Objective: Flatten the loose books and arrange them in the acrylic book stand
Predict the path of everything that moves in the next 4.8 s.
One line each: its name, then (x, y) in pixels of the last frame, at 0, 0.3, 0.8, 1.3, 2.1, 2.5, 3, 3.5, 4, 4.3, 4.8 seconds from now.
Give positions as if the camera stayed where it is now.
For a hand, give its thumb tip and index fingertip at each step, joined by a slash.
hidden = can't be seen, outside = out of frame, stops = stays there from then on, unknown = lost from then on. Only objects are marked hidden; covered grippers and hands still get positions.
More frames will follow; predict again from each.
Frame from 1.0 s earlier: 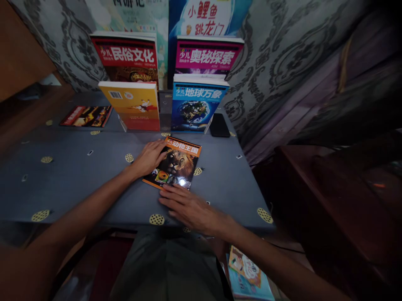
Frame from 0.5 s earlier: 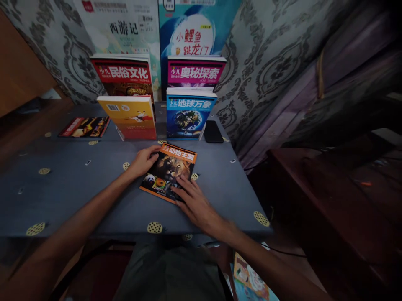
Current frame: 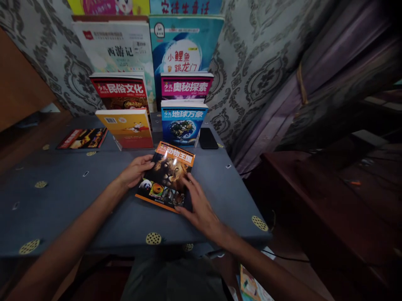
orange and black book with lion cover: (167, 176) (168, 165) (168, 175) (167, 180) stops
left hand: (158, 165)/(161, 159) (151, 157)/(156, 148) (150, 174)/(156, 175) (151, 171)/(158, 168) (152, 171)/(159, 166) (164, 164)/(170, 162) (172, 163)/(178, 160) (167, 161)/(174, 160) (159, 164)/(167, 162) (155, 166)/(164, 162) (150, 175)/(164, 176)
right hand: (177, 205)/(180, 179) (180, 187)/(181, 185) (190, 165)/(179, 160) (184, 170)/(173, 165) (165, 165)/(163, 156) (188, 153)/(179, 153) (190, 186)/(180, 184) (186, 211)/(176, 210) (142, 243)/(133, 219) (172, 226)/(162, 203) (176, 175)/(171, 167)

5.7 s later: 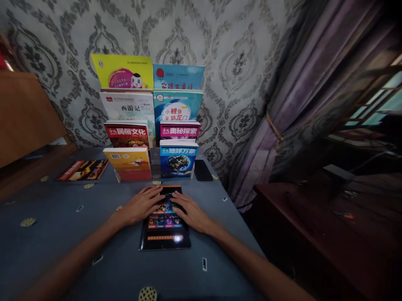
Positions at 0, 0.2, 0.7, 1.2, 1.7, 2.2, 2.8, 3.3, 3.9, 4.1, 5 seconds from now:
orange and black book with lion cover: (166, 217) (161, 231) (162, 250) (161, 227) (161, 213) (158, 214) (158, 217) (145, 215) (146, 210) stops
left hand: (159, 206)/(166, 198) (155, 220)/(162, 204) (154, 251)/(165, 227) (134, 206)/(153, 215) (144, 180)/(151, 184) unknown
right hand: (172, 210)/(168, 201) (170, 236)/(166, 213) (182, 279)/(164, 266) (187, 234)/(174, 227) (175, 182)/(169, 188) (173, 191)/(172, 196) (176, 190)/(177, 191) (175, 192)/(177, 197) (180, 194)/(179, 203) (180, 193)/(179, 202) (183, 191)/(178, 197)

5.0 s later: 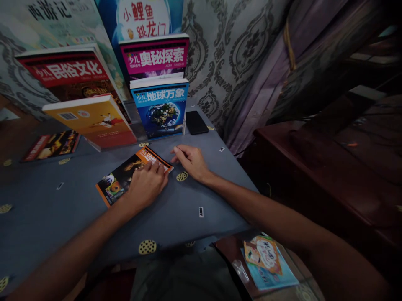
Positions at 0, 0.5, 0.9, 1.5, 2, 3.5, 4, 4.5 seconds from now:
orange and black book with lion cover: (134, 176) (131, 182) (127, 181) (130, 177) (127, 178) (127, 178) stops
left hand: (166, 172)/(161, 171) (152, 173)/(152, 170) (142, 172)/(143, 164) (139, 203)/(145, 180) (137, 205)/(142, 195) (138, 200)/(146, 196) unknown
right hand: (172, 148)/(168, 156) (167, 163)/(169, 170) (160, 162)/(160, 165) (157, 158)/(148, 155) (153, 173)/(146, 169) (146, 179)/(141, 185) (146, 180)/(140, 186) (142, 209)/(145, 214)

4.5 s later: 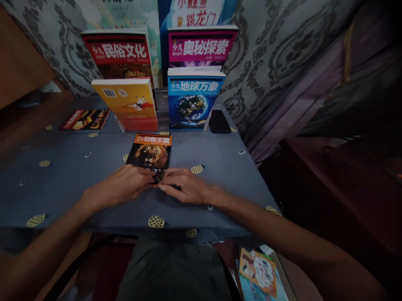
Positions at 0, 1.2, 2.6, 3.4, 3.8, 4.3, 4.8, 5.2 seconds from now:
orange and black book with lion cover: (148, 159) (153, 162) (128, 125) (128, 104) (122, 85) (123, 84) (123, 87) (127, 93)
right hand: (160, 186)/(161, 193) (163, 152)/(163, 140) (139, 107)/(151, 120) (142, 91)/(150, 103) (144, 86)/(146, 94) (143, 83)/(144, 93) (144, 86)/(142, 94) (147, 92)/(145, 97)

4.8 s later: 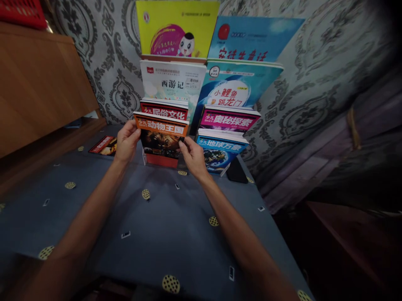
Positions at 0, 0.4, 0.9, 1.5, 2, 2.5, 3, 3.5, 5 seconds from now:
orange and black book with lion cover: (161, 139) (162, 141) (162, 144) (162, 148) stops
left hand: (143, 129)/(143, 123) (145, 131)/(145, 128) (144, 135)/(143, 134) (144, 139)/(144, 137) (144, 139)/(145, 138) (143, 139)/(144, 138) (143, 139)/(143, 138) (144, 139)/(144, 138) (144, 144)/(143, 139)
right hand: (179, 140)/(174, 144) (178, 143)/(175, 145) (180, 146)/(177, 147) (179, 151)/(180, 152) (179, 153)/(179, 152) (186, 156)/(180, 152) (179, 149)/(179, 152) (180, 149)/(179, 151) (178, 154)/(179, 154)

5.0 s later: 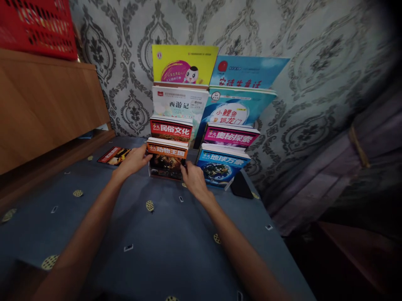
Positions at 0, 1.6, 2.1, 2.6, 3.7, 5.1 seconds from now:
red book with golden palace cover: (117, 156) (120, 156) (115, 164) (111, 171) (150, 218) (196, 231)
left hand: (151, 155)/(150, 151) (134, 166)/(136, 162) unknown
right hand: (182, 166)/(183, 166) (172, 215)/(167, 205) (172, 214)/(167, 205) (172, 214)/(167, 205) (185, 213)/(181, 202) (215, 216)/(212, 208)

